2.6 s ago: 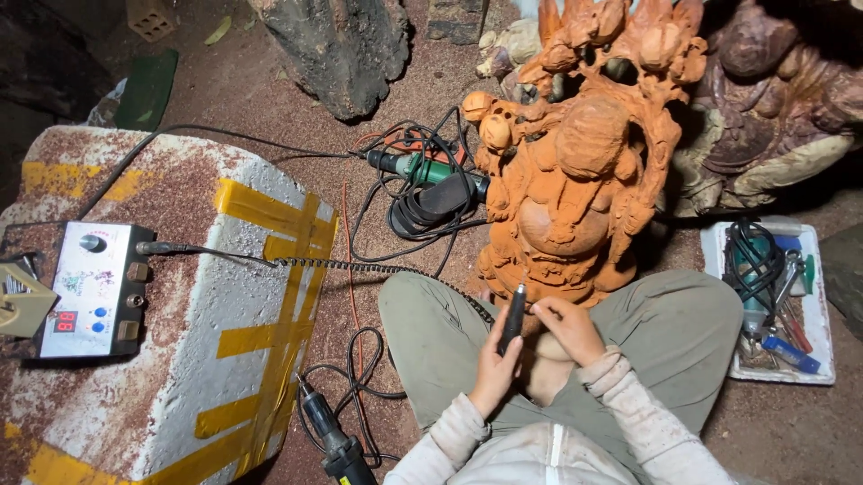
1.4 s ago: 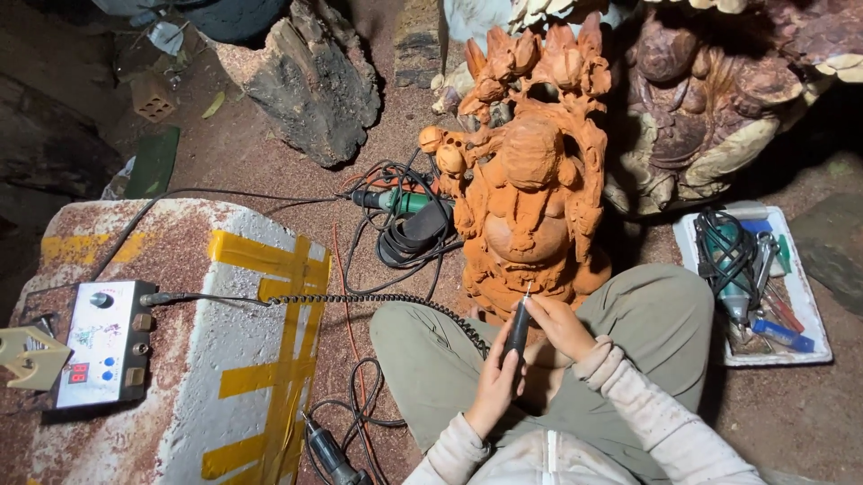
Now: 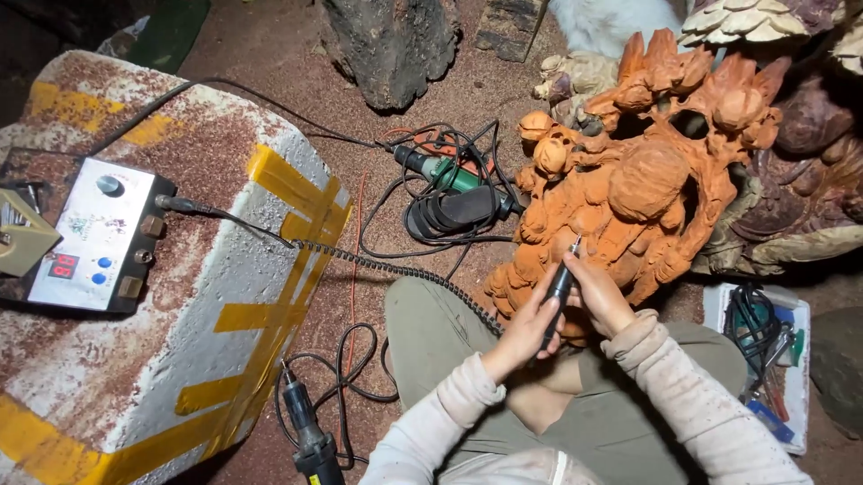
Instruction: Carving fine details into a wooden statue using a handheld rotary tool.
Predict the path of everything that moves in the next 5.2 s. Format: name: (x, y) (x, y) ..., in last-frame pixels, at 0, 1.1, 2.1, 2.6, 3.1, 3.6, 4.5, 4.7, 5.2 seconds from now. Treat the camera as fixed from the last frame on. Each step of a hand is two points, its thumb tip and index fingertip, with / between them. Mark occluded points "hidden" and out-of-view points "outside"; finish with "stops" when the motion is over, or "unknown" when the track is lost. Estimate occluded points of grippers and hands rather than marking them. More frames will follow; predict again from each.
black rotary carving handpiece with coiled cord: (558, 287) (559, 273) (556, 265) (551, 263) (557, 267) (555, 263) stops
left hand: (552, 299)/(550, 264) (553, 286)/(558, 254) (549, 278)/(551, 247) (546, 277)/(545, 249) (550, 283)/(550, 252) (551, 274)/(553, 245) (546, 271)/(550, 241) stops
right hand: (564, 256)/(558, 272) (566, 254)/(557, 275) (561, 241)/(551, 266) (558, 248)/(549, 272) (566, 251)/(558, 275) (563, 243)/(553, 264) stops

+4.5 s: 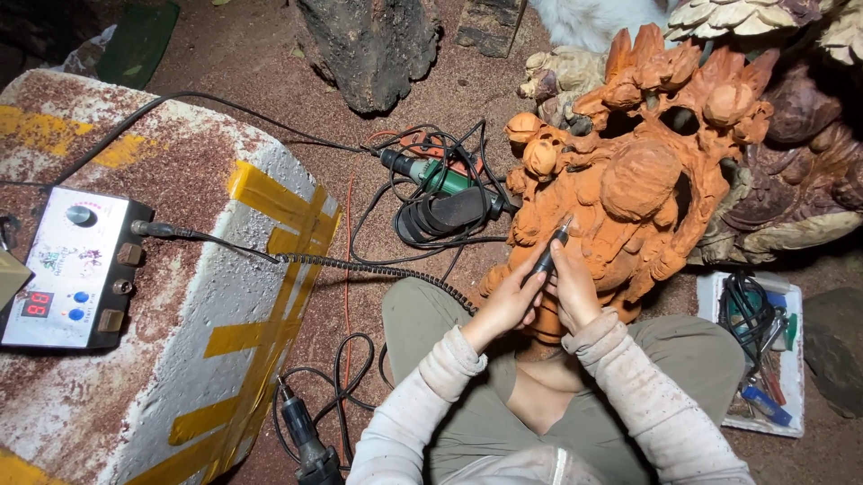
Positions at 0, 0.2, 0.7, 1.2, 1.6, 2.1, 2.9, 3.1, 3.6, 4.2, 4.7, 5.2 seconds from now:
black rotary carving handpiece with coiled cord: (545, 263) (543, 260) (544, 262) (541, 268) (524, 268) (522, 245) (520, 234) (520, 231) (526, 231) (528, 241) (530, 254) (532, 252)
left hand: (538, 274)/(541, 241) (536, 272)/(539, 241) (535, 278)/(542, 246) (536, 282)/(543, 249) (517, 285)/(527, 259) (521, 258)/(525, 236) (517, 242)/(527, 223) (515, 236)/(528, 218) (519, 238)/(534, 220) (520, 248)/(534, 229) (523, 268)/(535, 243) (526, 263)/(539, 240)
right hand: (554, 240)/(545, 257) (551, 238)/(543, 254) (552, 244)/(541, 258) (550, 248)/(541, 264) (538, 247)/(528, 256) (544, 232)/(525, 238) (549, 229)/(535, 236) (548, 225)/(535, 237) (556, 227)/(533, 227) (549, 236)/(533, 231) (553, 241)/(540, 235) (557, 239)/(543, 234)

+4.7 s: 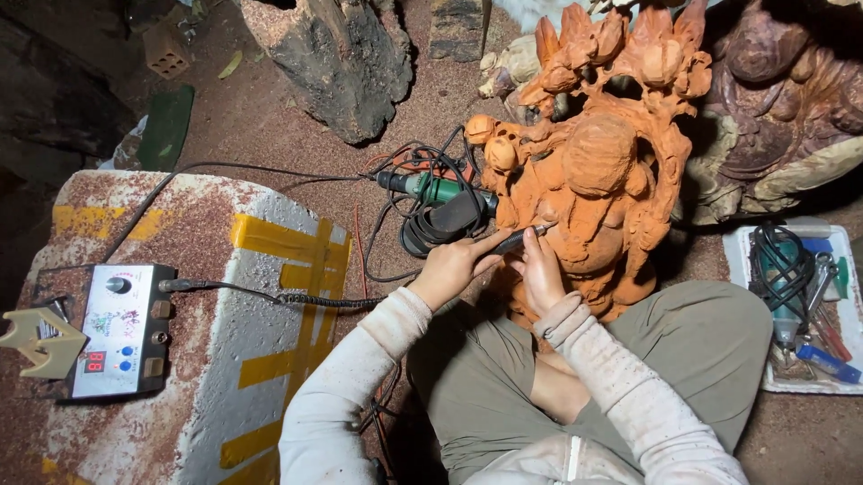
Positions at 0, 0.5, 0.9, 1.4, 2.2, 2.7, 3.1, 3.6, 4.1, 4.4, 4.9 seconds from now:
black rotary carving handpiece with coiled cord: (507, 244) (509, 241) (507, 241) (502, 242) (504, 233) (503, 230) (504, 228) (506, 227) (501, 230) (501, 226) (536, 273)
left hand: (497, 259)/(506, 233) (498, 254)/(509, 229) (497, 253)/(507, 229) (493, 253)/(502, 228) (493, 242)/(502, 222) (487, 241)/(501, 220) (489, 239)/(505, 217) (491, 240)/(506, 215) (485, 240)/(500, 218) (485, 234)/(502, 215) (534, 297)/(528, 254)
right hand: (528, 227)/(521, 224) (533, 224)/(525, 222) (531, 225)/(521, 225) (526, 225)/(514, 229) (531, 219)/(521, 221) (527, 217)/(522, 221) (530, 217)/(525, 220) (530, 212)/(534, 214) (523, 214)/(516, 221) (525, 215)/(513, 220) (540, 242)/(547, 260)

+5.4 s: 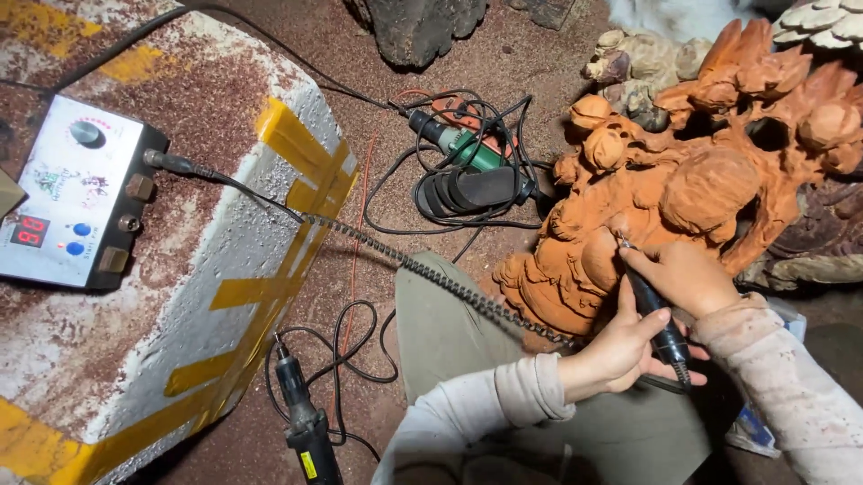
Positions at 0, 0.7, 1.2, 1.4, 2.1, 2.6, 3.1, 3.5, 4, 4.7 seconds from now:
black rotary carving handpiece with coiled cord: (650, 304) (645, 304) (634, 298) (631, 294) (631, 293) (628, 293) (619, 291) (618, 292) (611, 284) (607, 287)
left hand: (664, 313)/(652, 269) (652, 301)/(651, 268) (638, 300)/(640, 266) (636, 298)/(636, 259) (635, 300)/(634, 259) (635, 300)/(634, 260) (626, 302)/(625, 260) (626, 301)/(610, 262) (617, 296)/(604, 259) (615, 299)/(599, 261)
right hand: (628, 254)/(646, 278) (618, 255)/(653, 273) (616, 249)/(634, 263) (617, 243)/(632, 265) (621, 245)/(631, 257) (622, 244)/(640, 266) (627, 241)/(645, 269) (613, 237)/(638, 273) (617, 232)/(633, 272) (593, 238)/(633, 261)

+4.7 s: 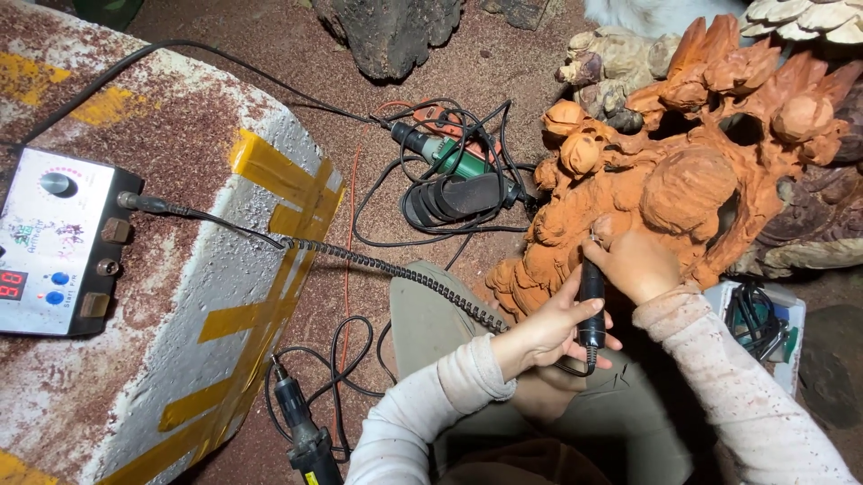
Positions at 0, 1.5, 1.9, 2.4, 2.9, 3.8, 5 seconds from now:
black rotary carving handpiece with coiled cord: (591, 290) (578, 277) (575, 280) (574, 281) (574, 283) (571, 284) (584, 286)
left hand: (599, 302)/(582, 262) (585, 297)/(578, 253) (580, 298)/(572, 257) (580, 303)/(572, 259) (582, 303)/(571, 261) (579, 301)/(564, 267) (592, 287)/(571, 258)
right hand: (573, 242)/(615, 262) (593, 236)/(592, 256) (587, 241)/(589, 260) (589, 247)/(585, 265) (586, 247)/(581, 269) (579, 247)/(579, 265) (588, 243)/(596, 269)

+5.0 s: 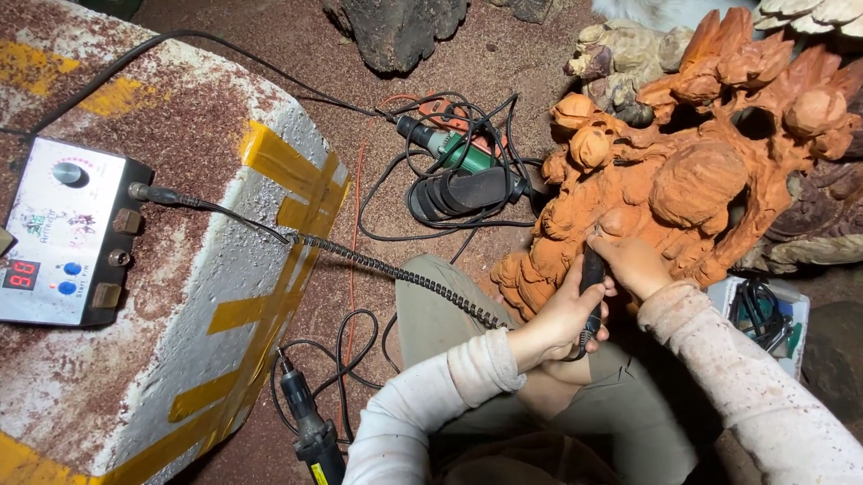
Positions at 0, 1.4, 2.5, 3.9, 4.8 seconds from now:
black rotary carving handpiece with coiled cord: (591, 283) (570, 274) (576, 289) (570, 281) (565, 281)
left hand: (599, 284)/(578, 255) (575, 291)/(564, 257) (581, 312)/(582, 269) stops
right hand: (595, 240)/(603, 267) (579, 238)/(578, 259) (592, 255)/(585, 274) (592, 246)/(578, 261) (587, 248)/(572, 263)

